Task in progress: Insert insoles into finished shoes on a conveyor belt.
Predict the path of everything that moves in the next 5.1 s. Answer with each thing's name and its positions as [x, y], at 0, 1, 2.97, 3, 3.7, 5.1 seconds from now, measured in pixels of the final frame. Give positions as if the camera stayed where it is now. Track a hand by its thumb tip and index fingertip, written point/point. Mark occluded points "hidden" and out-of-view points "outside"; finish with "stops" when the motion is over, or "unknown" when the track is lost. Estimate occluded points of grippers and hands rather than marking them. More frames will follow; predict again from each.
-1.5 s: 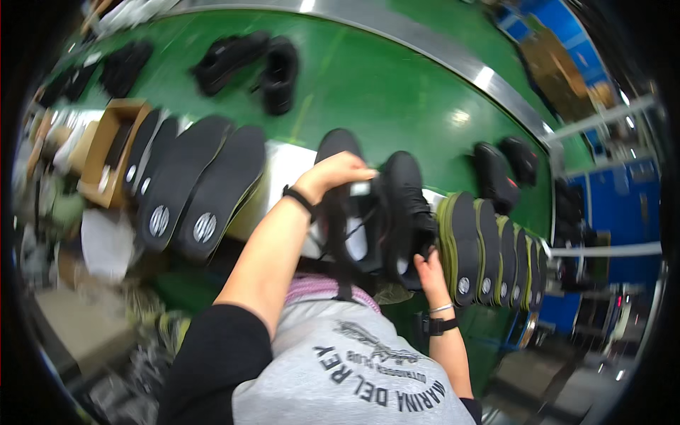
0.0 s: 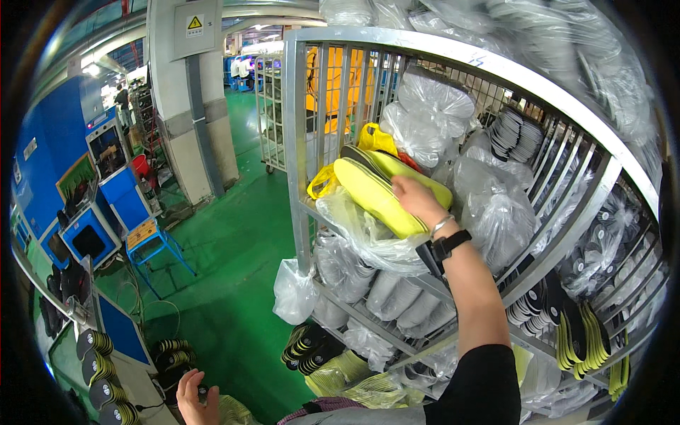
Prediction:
black and yellow insole: hidden hidden [437, 124] [434, 124] [352, 220] outside
bundle of yellow insoles: [380, 195] [380, 199] [386, 196] [386, 197] [409, 204] hidden
left hand: [212, 388]/[198, 373] [287, 316]/[281, 301] [386, 202]/[399, 178] [387, 207]/[399, 183] [322, 240]/[346, 216] unknown
right hand: [392, 192]/[395, 184] [416, 192]/[425, 181] [461, 160]/[460, 142] [461, 160]/[460, 142] [386, 253]/[384, 246] outside

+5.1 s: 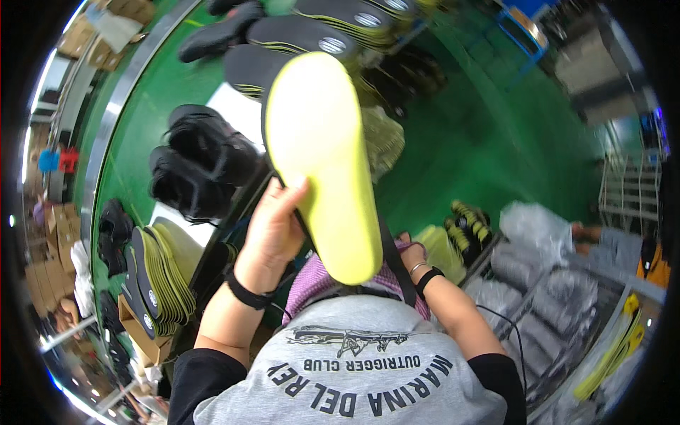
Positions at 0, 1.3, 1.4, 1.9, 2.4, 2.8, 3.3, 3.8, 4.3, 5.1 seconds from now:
black sneaker: [212, 146] [212, 146] [212, 146] [212, 146] [212, 146] [212, 146] [212, 146] [212, 146] [212, 146] [230, 142]
black and yellow insole: [322, 165] [278, 141] [268, 137] [257, 142] [159, 102] [135, 205] [168, 219] stops
black and yellow insole: [394, 260] [399, 124] [398, 114] [314, 114] [206, 127] [216, 76] [201, 104] [237, 72] [245, 82] [259, 154]
left hand: [302, 179]/[309, 162] [274, 167]/[295, 145] [265, 164]/[285, 142] [276, 158]/[279, 134] [204, 159]/[206, 132] [142, 220]/[129, 220] [150, 143]/[161, 127] [191, 138]/[183, 126] [160, 114]/[149, 113] [207, 121]/[210, 121]
right hand: [393, 252]/[394, 243] [409, 189]/[390, 155] [413, 176]/[394, 143] [347, 163]/[333, 121] [252, 199]/[214, 87] [237, 111]/[225, 76] [233, 144]/[217, 108] [241, 95]/[250, 70] [249, 83]/[258, 94] [235, 150]/[240, 140]

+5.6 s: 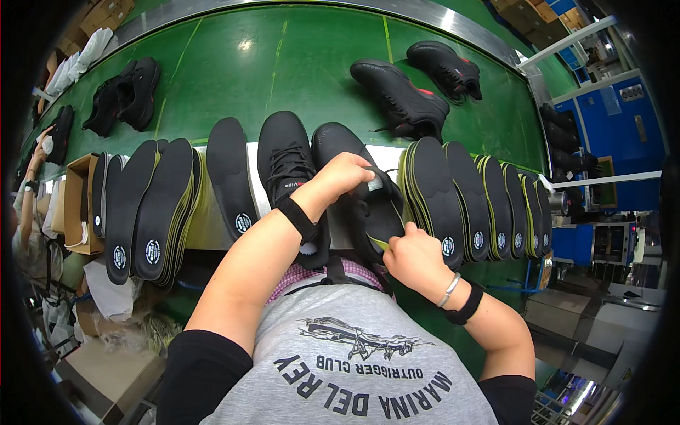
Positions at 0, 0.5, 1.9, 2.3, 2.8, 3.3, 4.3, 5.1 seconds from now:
black sneaker: [288, 175] [288, 175] [288, 175] [288, 175] [288, 175] [301, 195] [295, 194] [302, 193]
black sneaker: [361, 193] [359, 194] [330, 179] stops
black and yellow insole: [232, 177] [232, 177] [217, 154] [341, 162] [355, 229] [335, 212] [322, 210] [333, 220]
black and yellow insole: [385, 228] [378, 207] hidden hidden hidden hidden hidden hidden
left hand: [372, 177]/[371, 171] [371, 178]/[374, 173] [264, 218]/[247, 204] [302, 229]/[261, 192] [290, 193]/[288, 161] [317, 169]/[308, 164] [311, 165]/[312, 164] [303, 196]/[292, 173]
right hand: [389, 255]/[398, 251] [374, 235]/[375, 227] [370, 245]/[383, 223] [382, 237]/[393, 209] [410, 264]/[420, 262] [358, 230]/[368, 230] [338, 224]/[340, 218] [357, 253]/[352, 235]

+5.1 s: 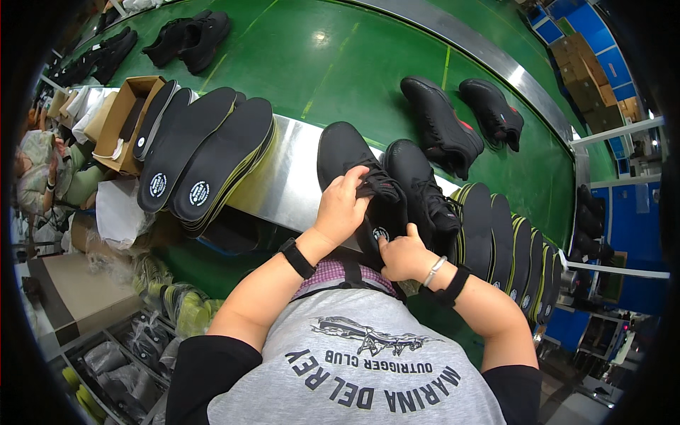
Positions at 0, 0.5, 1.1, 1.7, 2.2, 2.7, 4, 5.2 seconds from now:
black sneaker: [362, 193] [359, 202] [357, 201] [356, 200] [355, 196] [361, 169] [274, 49] [274, 49]
black sneaker: [422, 195] [422, 195] [422, 195] [422, 195] [422, 195] [422, 209] [324, 58] [324, 58]
black sneaker with red accent: [442, 125] [442, 125] [442, 125] [442, 125] [442, 125] [442, 125] [439, 93] [428, 131]
black sneaker with red accent: [491, 113] [491, 113] [491, 113] [491, 113] [491, 113] [491, 113] [491, 113] [431, 137]
black and yellow insole: [379, 228] [365, 232] [362, 233] [361, 232] [361, 229] hidden hidden hidden
left hand: [366, 197]/[364, 172] [358, 174]/[357, 148] [362, 180]/[366, 154] [361, 180]/[364, 153] [358, 179]/[364, 157] [391, 213]/[388, 166] [406, 157]/[373, 123] [382, 156]/[374, 117]
right hand: [392, 266]/[390, 248] [367, 177]/[371, 173] [371, 177]/[366, 173] [370, 176]/[364, 173] [370, 178]/[366, 168] [440, 232]/[442, 230] [433, 144]/[445, 130] [436, 157]/[423, 158]

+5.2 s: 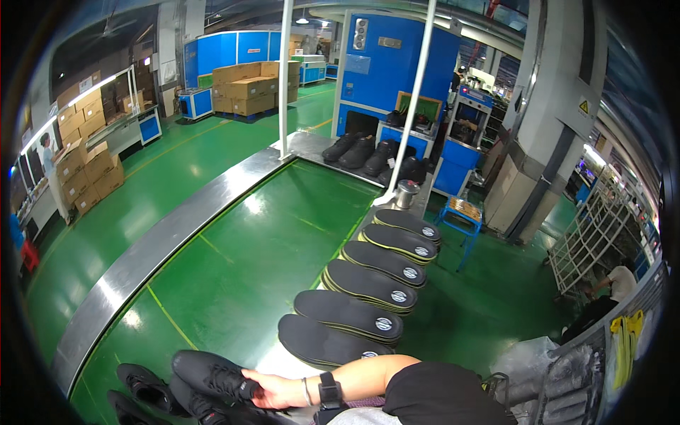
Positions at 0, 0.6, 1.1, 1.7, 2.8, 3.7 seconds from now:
black sneaker with red accent: [207, 408] outside stops
black sneaker with red accent: [220, 378] [266, 401] [266, 401] [266, 401] [275, 407] [281, 404]
left hand: [234, 407]/[201, 400] outside outside outside [279, 416]/[266, 405] [268, 409]/[250, 395]
right hand: [241, 370]/[240, 381] [427, 417]/[424, 415] [417, 416]/[414, 416] [448, 415]/[442, 417] [292, 403]/[272, 397] [264, 395]/[271, 397]

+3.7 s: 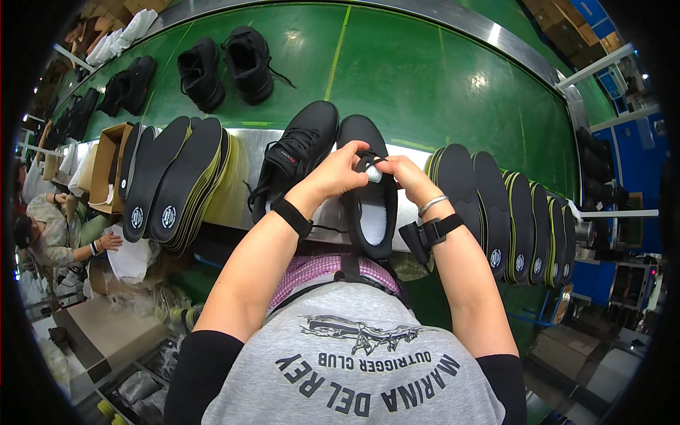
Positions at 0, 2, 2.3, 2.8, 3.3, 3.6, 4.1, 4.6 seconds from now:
left hand: [363, 176]/[366, 150] [431, 365]/[453, 364] outside outside outside outside outside outside

